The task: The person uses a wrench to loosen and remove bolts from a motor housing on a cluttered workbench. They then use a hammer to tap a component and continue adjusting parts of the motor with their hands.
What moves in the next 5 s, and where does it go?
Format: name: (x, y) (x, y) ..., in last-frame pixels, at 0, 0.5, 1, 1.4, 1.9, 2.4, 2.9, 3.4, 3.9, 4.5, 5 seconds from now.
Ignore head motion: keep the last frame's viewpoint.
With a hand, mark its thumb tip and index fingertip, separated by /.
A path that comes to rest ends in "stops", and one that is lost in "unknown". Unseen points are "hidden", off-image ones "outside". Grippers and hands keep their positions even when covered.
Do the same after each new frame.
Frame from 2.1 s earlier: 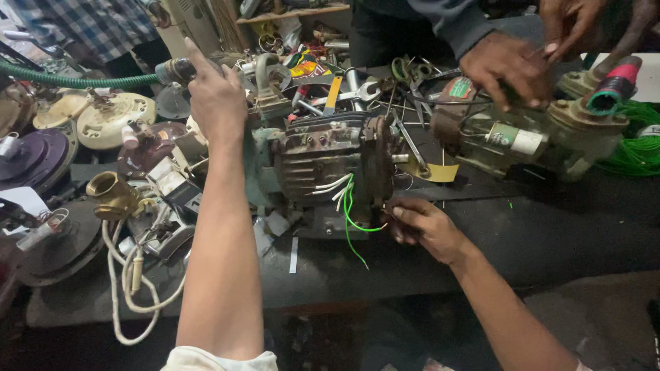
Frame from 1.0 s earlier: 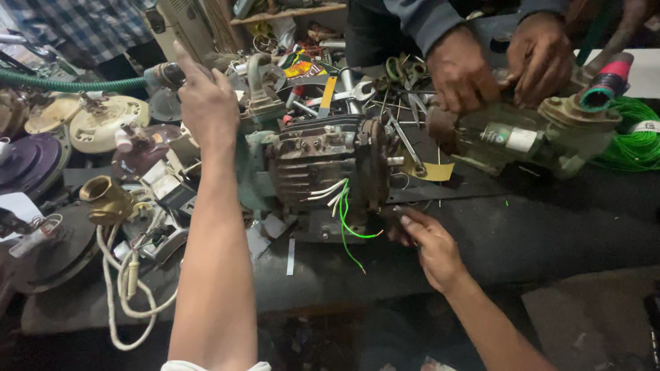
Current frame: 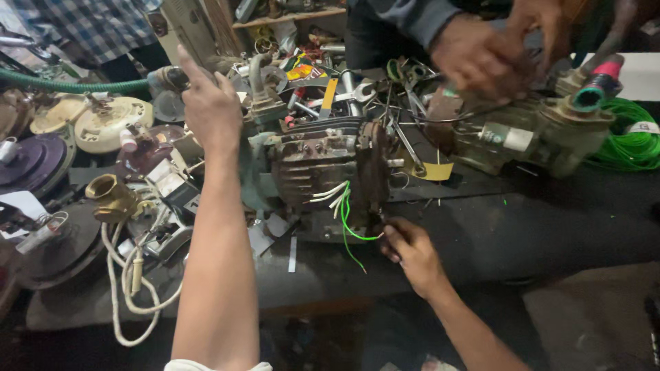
ribbed pump motor with green and white wires: (318, 170) (318, 170) (318, 170) (318, 170) (318, 170) (318, 170) (318, 170) (318, 170) (318, 170) (318, 170) (329, 182)
small steel wrench: (384, 225) (382, 225) (383, 225) (388, 243) (386, 230) (383, 245) (387, 231) (382, 235) (388, 229) (384, 230) (387, 250)
left hand: (219, 75)/(175, 48) (222, 76)/(178, 49) (221, 77)/(174, 49) (216, 77)/(166, 46) (217, 81)/(170, 55) (215, 84)/(166, 58) (216, 82)/(168, 54) (215, 86)/(167, 60) (215, 86)/(169, 57) (215, 85)/(170, 59) (217, 92)/(168, 65)
right hand: (387, 229)/(376, 229) (388, 229)/(377, 233) (389, 225)/(380, 227) (397, 250)/(390, 245) (392, 227)/(378, 233) (392, 243)/(386, 236) (395, 233)/(380, 233) (389, 234)/(384, 237) (397, 232)/(384, 232) (391, 230)/(379, 227) (394, 259)/(390, 254)

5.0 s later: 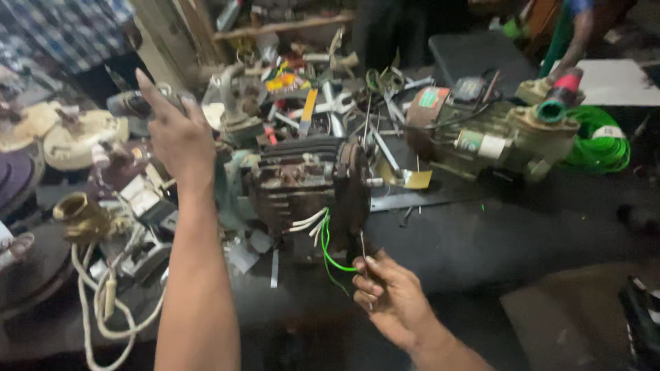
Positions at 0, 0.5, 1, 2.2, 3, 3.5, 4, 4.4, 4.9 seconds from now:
ribbed pump motor with green and white wires: (301, 192) (306, 201) (303, 201) (310, 199) (308, 202) (303, 208) (305, 200) (311, 203) (305, 206)
small steel wrench: (364, 258) (426, 189) (421, 205) (416, 204) (429, 205) stops
left hand: (187, 99)/(131, 71) (185, 145)/(122, 118) (185, 154)/(98, 126) (187, 163)/(135, 137) (191, 157)/(139, 124) (184, 153)/(114, 127) (188, 148)/(115, 119) (188, 154)/(112, 126) (185, 155)/(112, 126)
right hand: (373, 265)/(369, 260) (434, 197)/(425, 181) (431, 205)/(427, 188) (429, 204)/(424, 193) (420, 221)/(414, 209) (361, 107)/(359, 97) (304, 89)/(311, 78) (317, 81)/(319, 69) (295, 2)/outside

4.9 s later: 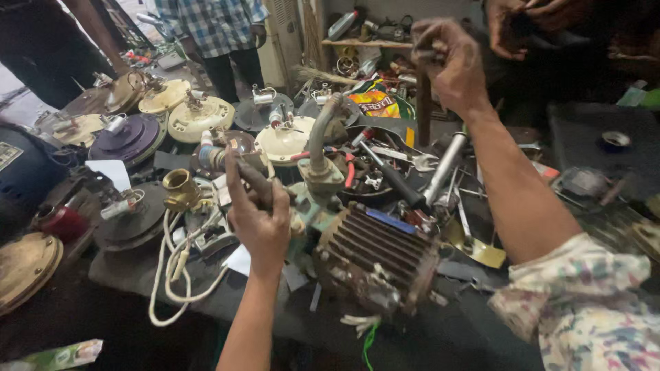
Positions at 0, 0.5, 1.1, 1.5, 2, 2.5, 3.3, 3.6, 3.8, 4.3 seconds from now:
ribbed pump motor with green and white wires: (366, 253) (358, 255) (358, 255) (358, 255) (355, 265) (360, 267) (363, 264) (359, 265) (363, 262) (361, 252)
wooden-handled cross-peen hammer: (424, 88) outside outside outside outside outside (440, 354) outside outside outside
left hand: (276, 185)/(227, 149) outside/(372, 324) outside (445, 318)/(443, 254) (446, 294)/(427, 215) (445, 265)/(422, 207) (440, 283)/(427, 205) (441, 282)/(422, 203) (441, 284)/(421, 202) (436, 277)/(420, 199)
right hand: (419, 57)/(418, 45) (509, 346)/(519, 320) outside outside outside outside (439, 351)/(425, 356) outside outside outside

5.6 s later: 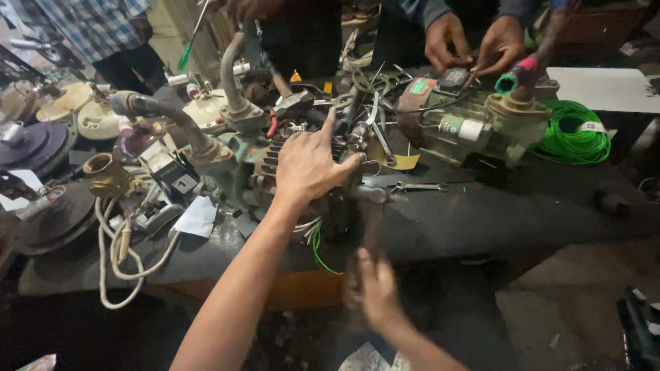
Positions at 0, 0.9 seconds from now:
wooden-handled cross-peen hammer: (369, 242) (404, 272)
left hand: (362, 157)/(329, 102) (357, 172)/(330, 109)
right hand: (388, 243)/(378, 253) (404, 277)/(395, 284)

